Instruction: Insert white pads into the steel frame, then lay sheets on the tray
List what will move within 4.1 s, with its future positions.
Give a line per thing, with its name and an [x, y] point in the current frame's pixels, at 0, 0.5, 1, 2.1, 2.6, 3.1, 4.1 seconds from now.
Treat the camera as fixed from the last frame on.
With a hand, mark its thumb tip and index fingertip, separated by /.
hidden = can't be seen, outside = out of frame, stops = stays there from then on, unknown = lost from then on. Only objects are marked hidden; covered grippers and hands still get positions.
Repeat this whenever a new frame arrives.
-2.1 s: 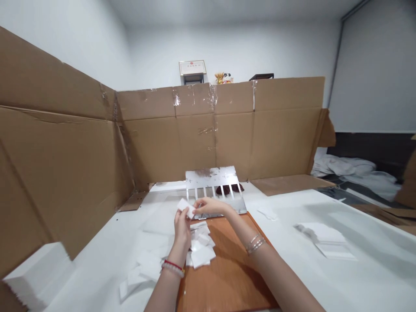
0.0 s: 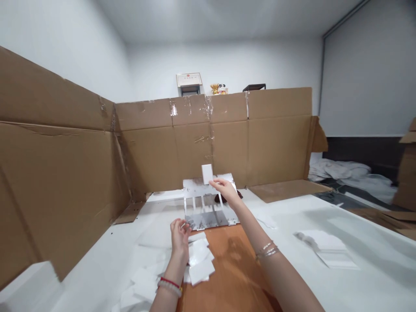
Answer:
left hand: [178, 216]/[180, 217] [175, 214]/[179, 215] [200, 257]/[196, 237] [198, 278]/[197, 251] [190, 273]/[193, 252] [195, 268]/[199, 247] [196, 265]/[198, 254]
right hand: [209, 181]/[210, 184] [207, 185]/[209, 191] [206, 259]/[203, 242] [202, 250]/[201, 240] [199, 240]/[200, 240] [200, 247]/[200, 246] [200, 256]/[207, 255]

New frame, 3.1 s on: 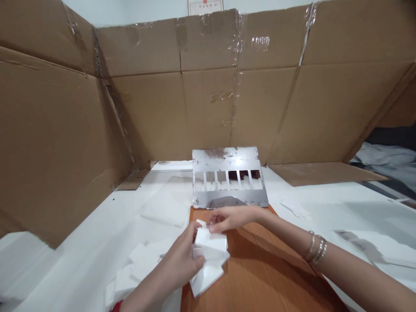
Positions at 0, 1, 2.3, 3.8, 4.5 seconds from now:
stack of white pads: [211, 249] [212, 251] [213, 261] [211, 260] [202, 239]
pair of white pads: hidden [206, 283] [206, 283] [206, 283] [207, 274]
left hand: [201, 258]/[207, 232] [203, 257]/[206, 241] [202, 278]/[214, 252] [203, 265]/[209, 250] [193, 243]/[195, 238]
right hand: [210, 235]/[208, 230] [210, 250]/[218, 247] [214, 264]/[223, 259] [217, 272]/[213, 248] [219, 260]/[223, 244]

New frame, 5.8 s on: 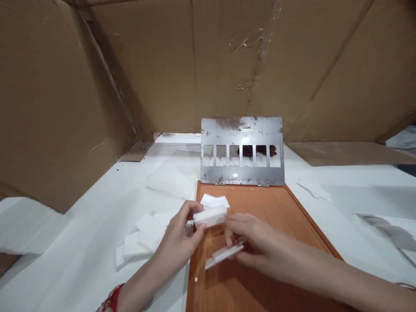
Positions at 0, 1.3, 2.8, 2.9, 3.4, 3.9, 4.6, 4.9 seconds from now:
stack of white pads: [211, 218] [217, 228] stops
pair of white pads: [214, 201] [214, 201] [218, 217] [219, 219] hidden hidden hidden hidden
left hand: [203, 221]/[203, 216] [210, 240]/[217, 223] [212, 240]/[205, 207] [214, 239]/[206, 208] [211, 240]/[212, 212] [211, 241]/[209, 210] [202, 210]/[202, 203] [209, 239]/[213, 217]
right hand: [242, 253]/[236, 251] [226, 236]/[230, 218] [230, 222]/[225, 217] [233, 227]/[224, 220] [238, 246]/[225, 225] [235, 247]/[224, 226] [234, 245]/[223, 228] [232, 240]/[223, 229]

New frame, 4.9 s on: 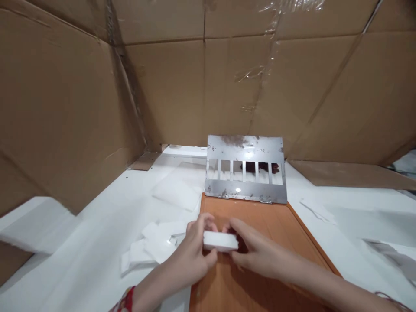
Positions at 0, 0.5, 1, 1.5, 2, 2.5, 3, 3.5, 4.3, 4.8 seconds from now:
stack of white pads: [220, 242] [201, 285] [205, 249] [191, 257] [190, 260] [183, 268] [166, 277] [160, 272] [155, 270] [152, 272]
loose bunch of white pads: [151, 245] [151, 245] [157, 248] [157, 246] [157, 248] [160, 259] [152, 262] [145, 266] hidden hidden
white rectangular pad: hidden hidden hidden [145, 248] [145, 248] [145, 248] [145, 248] [145, 248] [145, 248] [156, 239]
left hand: [212, 251]/[217, 229] outside/[184, 249] [142, 263]/[151, 247] [147, 257]/[150, 235] [150, 256]/[151, 243] [147, 272]/[156, 255] [138, 282]/[154, 250] [139, 285]/[140, 245] [152, 290]/[152, 261] [149, 293]/[153, 260]
right hand: [235, 254]/[226, 242] [212, 298]/[206, 281] [204, 264]/[213, 247] [189, 272]/[198, 250] [188, 275]/[197, 254] [187, 282]/[189, 264] [177, 288]/[175, 266] [174, 283]/[170, 262] [173, 284]/[167, 241] [183, 227]/[169, 226]

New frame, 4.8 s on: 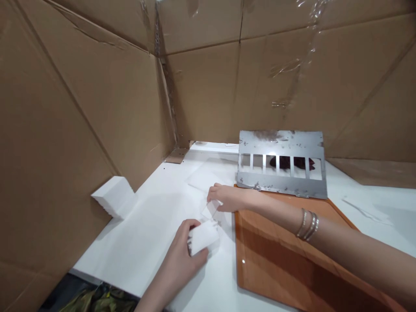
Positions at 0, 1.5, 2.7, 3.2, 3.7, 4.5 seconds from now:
stack of white pads: [203, 237] [205, 241] [202, 241] [201, 239] [201, 241] [142, 216]
left hand: [204, 251]/[202, 229] [202, 250]/[202, 229] [206, 250]/[187, 218] [205, 252]/[191, 222] [202, 253]/[186, 219] [130, 225]/[120, 221]
right hand: [221, 209]/[208, 207] [221, 223]/[219, 210] [197, 216]/[196, 222] [196, 215]/[198, 222] unknown

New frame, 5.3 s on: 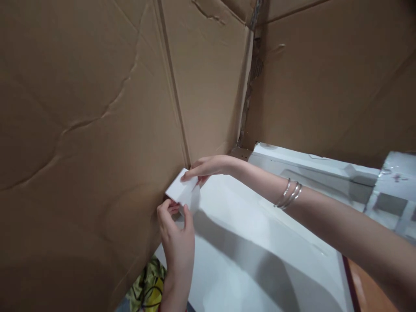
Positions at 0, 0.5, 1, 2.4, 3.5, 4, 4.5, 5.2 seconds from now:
stack of white pads: [182, 188] [186, 187] [186, 186] [197, 198] [236, 218] [305, 251] [343, 271] [369, 286]
left hand: [184, 204]/[176, 201] [184, 203]/[176, 199] [183, 200]/[176, 194] [189, 208]/[180, 191] [187, 200]/[187, 188] [204, 189]/[212, 179] [196, 184]/[204, 178] [195, 214]/[209, 180]
right hand: [179, 183]/[188, 184] [184, 179]/[193, 180] [184, 173]/[193, 181] [202, 188]/[197, 197] [225, 196]/[226, 201] [275, 222]/[272, 226] [302, 236]/[298, 242] [323, 240]/[312, 246]

